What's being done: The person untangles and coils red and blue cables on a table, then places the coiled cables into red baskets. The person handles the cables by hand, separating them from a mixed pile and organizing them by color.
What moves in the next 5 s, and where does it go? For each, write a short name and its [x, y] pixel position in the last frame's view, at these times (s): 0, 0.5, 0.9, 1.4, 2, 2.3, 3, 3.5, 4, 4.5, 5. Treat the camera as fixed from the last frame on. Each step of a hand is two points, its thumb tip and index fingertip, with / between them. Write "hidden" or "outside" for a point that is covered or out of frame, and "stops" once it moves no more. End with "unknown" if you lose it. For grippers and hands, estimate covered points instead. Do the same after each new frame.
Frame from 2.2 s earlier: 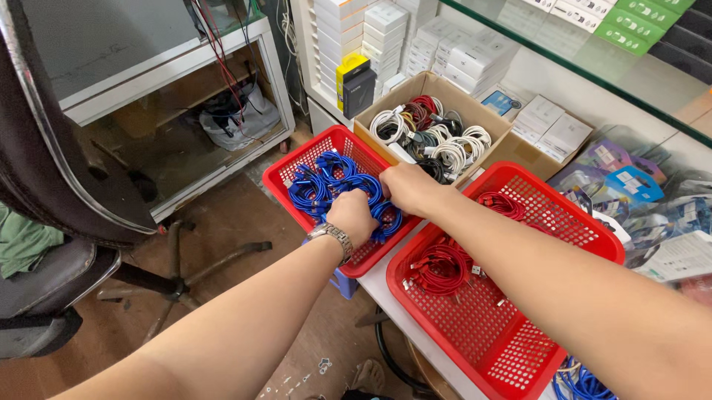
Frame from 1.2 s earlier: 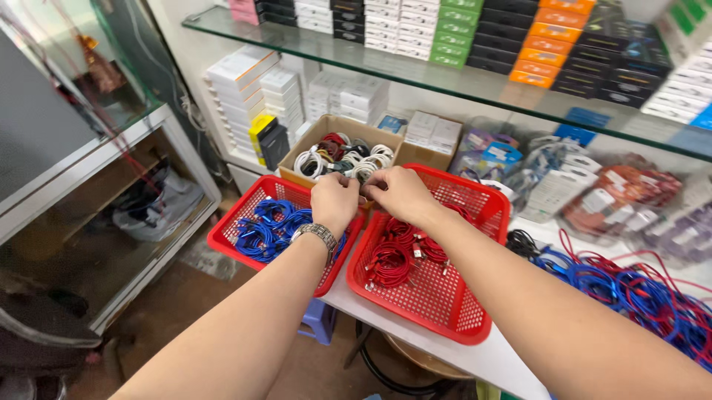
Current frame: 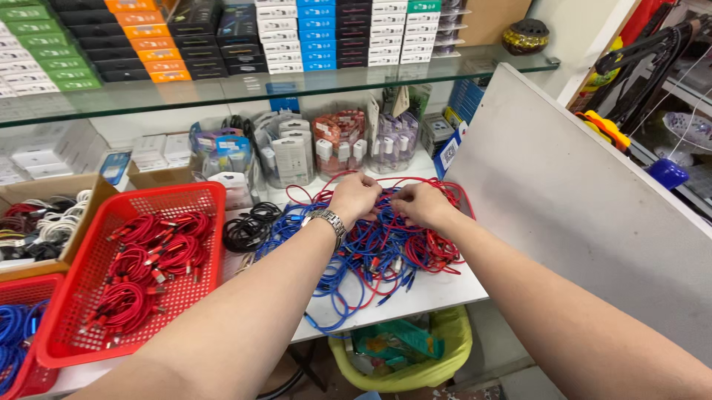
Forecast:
red cable: hidden [436, 204] [379, 173] [333, 154] [280, 169] [326, 148] [435, 140] [405, 147] [407, 151] [410, 159] [404, 184]
left hand: [380, 189]/[379, 189] [429, 189]/[428, 193] [396, 132]/[403, 139] [310, 107]/[330, 107] [266, 152]/[289, 160] [308, 171]/[310, 180] [342, 169]/[332, 189] [381, 128]/[382, 140] [354, 123]/[355, 124] [401, 140]/[409, 144] [365, 181]/[372, 202]
right hand: [394, 205]/[394, 201] [455, 223]/[455, 220] [417, 158]/[405, 167] [355, 167]/[346, 178] [324, 219]/[319, 212] [362, 133]/[353, 148] [514, 79]/[492, 92] [423, 127]/[412, 145] [470, 164]/[462, 180] [441, 199]/[434, 185] [438, 181]/[425, 181]

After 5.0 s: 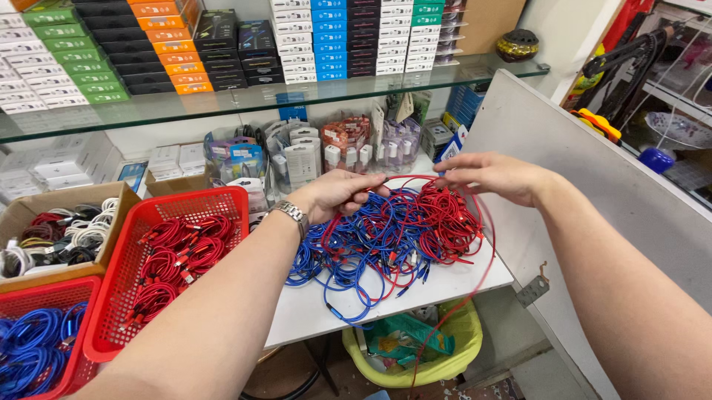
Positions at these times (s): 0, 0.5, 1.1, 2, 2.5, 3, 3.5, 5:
red cable: [417, 178] [393, 148] [369, 196] [397, 192] [381, 150] [408, 177] [384, 201] [391, 168]
left hand: [382, 176]/[388, 195] [338, 158]/[349, 166] [359, 187]/[360, 197] [395, 182]/[399, 201] [368, 129]/[386, 129] [409, 148]/[419, 162] [394, 190]/[394, 209] [395, 161]/[393, 172]
right hand: [448, 175]/[436, 176] [442, 148]/[438, 153] [392, 188]/[387, 203] [418, 176]/[416, 189] [394, 215]/[379, 228] [437, 172]/[442, 180] [427, 184]/[420, 193] [400, 183]/[394, 185]

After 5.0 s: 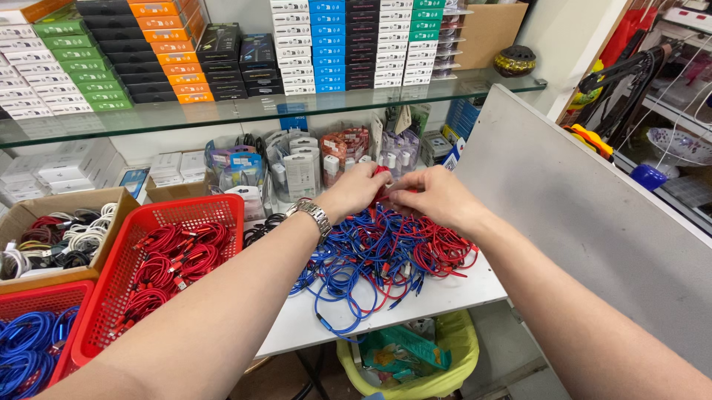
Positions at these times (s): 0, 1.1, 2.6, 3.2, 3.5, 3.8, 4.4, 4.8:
red cable: [382, 181] [391, 188] [204, 262] [201, 292] stops
left hand: [388, 174]/[387, 184] [386, 193]/[382, 193] [188, 261]/[191, 255] [183, 290]/[181, 285] [183, 288]/[180, 279] [201, 252]/[200, 252] [333, 209]/[331, 211] [322, 218]/[322, 217]
right hand: [391, 196]/[386, 198] [404, 187]/[411, 180] [228, 253]/[228, 245] [228, 288]/[229, 275] [230, 287]/[231, 279] [218, 257]/[225, 252] [353, 215]/[356, 219] [372, 241]/[361, 239]

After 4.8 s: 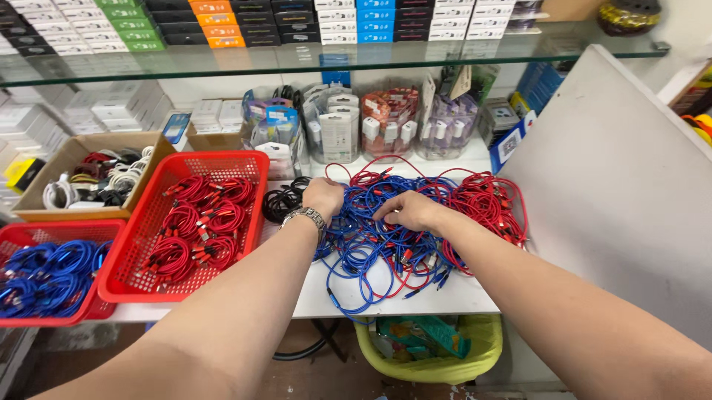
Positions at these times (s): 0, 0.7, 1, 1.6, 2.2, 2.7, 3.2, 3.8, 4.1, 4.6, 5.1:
blue cable: [365, 209] [375, 131] [419, 131] [376, 166] [409, 158] [424, 222] [395, 163] [441, 165] [406, 159] [413, 152] [399, 180]
left hand: [339, 189]/[340, 187] [365, 187]/[362, 182] [390, 185]/[390, 165] [339, 147]/[341, 141] [384, 204]/[381, 188] [402, 233]/[416, 228] [388, 166]/[395, 169] [409, 179]/[424, 178] [343, 134]/[355, 136] [367, 158]/[366, 167] [365, 182]/[368, 206]
right hand: [389, 222]/[379, 218] [412, 119]/[398, 123] [440, 125]/[441, 109] [490, 240]/[508, 230] [435, 142]/[409, 148] [439, 212]/[440, 206] [416, 203]/[406, 189] [446, 217]/[447, 219] [486, 215]/[460, 231] [458, 204]/[460, 195] [458, 168]/[445, 180]

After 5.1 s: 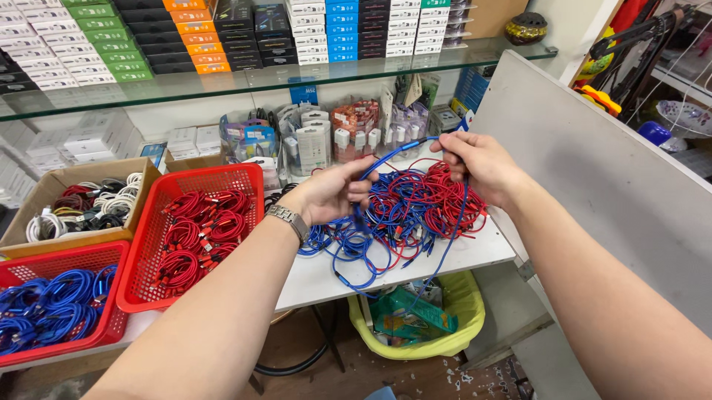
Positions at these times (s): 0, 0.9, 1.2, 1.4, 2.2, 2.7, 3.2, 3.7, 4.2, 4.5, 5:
blue cable: [398, 152] [326, 173] [368, 172] [327, 185] [379, 170] [373, 169] [371, 152] [364, 162] [335, 156] [352, 171] [353, 138]
left hand: [373, 155]/[377, 174] [343, 154]/[355, 153] [359, 170]/[373, 179] [319, 160]/[333, 165] [379, 158]/[387, 181] [372, 148]/[391, 163] [367, 122]/[380, 120] [363, 150]/[377, 167] [343, 132]/[354, 137] [353, 164]/[355, 186] [358, 113]/[368, 124]
right hand: [442, 137]/[433, 150] [353, 210]/[348, 227] [391, 156]/[388, 167] [393, 216]/[388, 225] [412, 138]/[406, 147] [411, 152]/[402, 157] [369, 193]/[356, 206] [398, 115]/[390, 127] [347, 205]/[333, 219] [379, 150]/[373, 165] [366, 183]/[351, 194]

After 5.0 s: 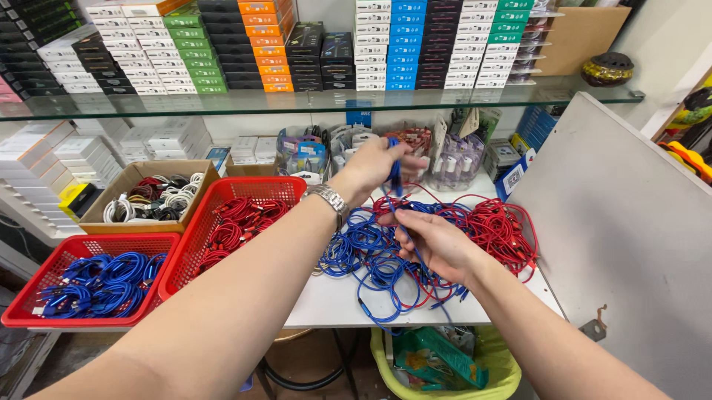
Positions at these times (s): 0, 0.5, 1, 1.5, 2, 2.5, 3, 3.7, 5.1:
blue cable: [395, 167] [414, 197] [387, 199] [411, 183] [382, 174] [383, 181] [402, 184] [400, 186] [201, 233]
left hand: [403, 143]/[412, 154] [411, 173]/[415, 195] [405, 201]/[391, 202] [413, 147]/[418, 162] [388, 162]/[386, 174] [382, 156]/[394, 165] [408, 158]/[413, 178] [403, 184]/[396, 168] [184, 238]/[185, 227]
right hand: [402, 214]/[385, 222] [446, 188]/[442, 198] [413, 231]/[400, 240] [429, 203]/[421, 207] [399, 193]/[393, 191] [383, 211]/[378, 202] [427, 171]/[429, 167] [411, 186]/[421, 179] [211, 222]/[201, 214]

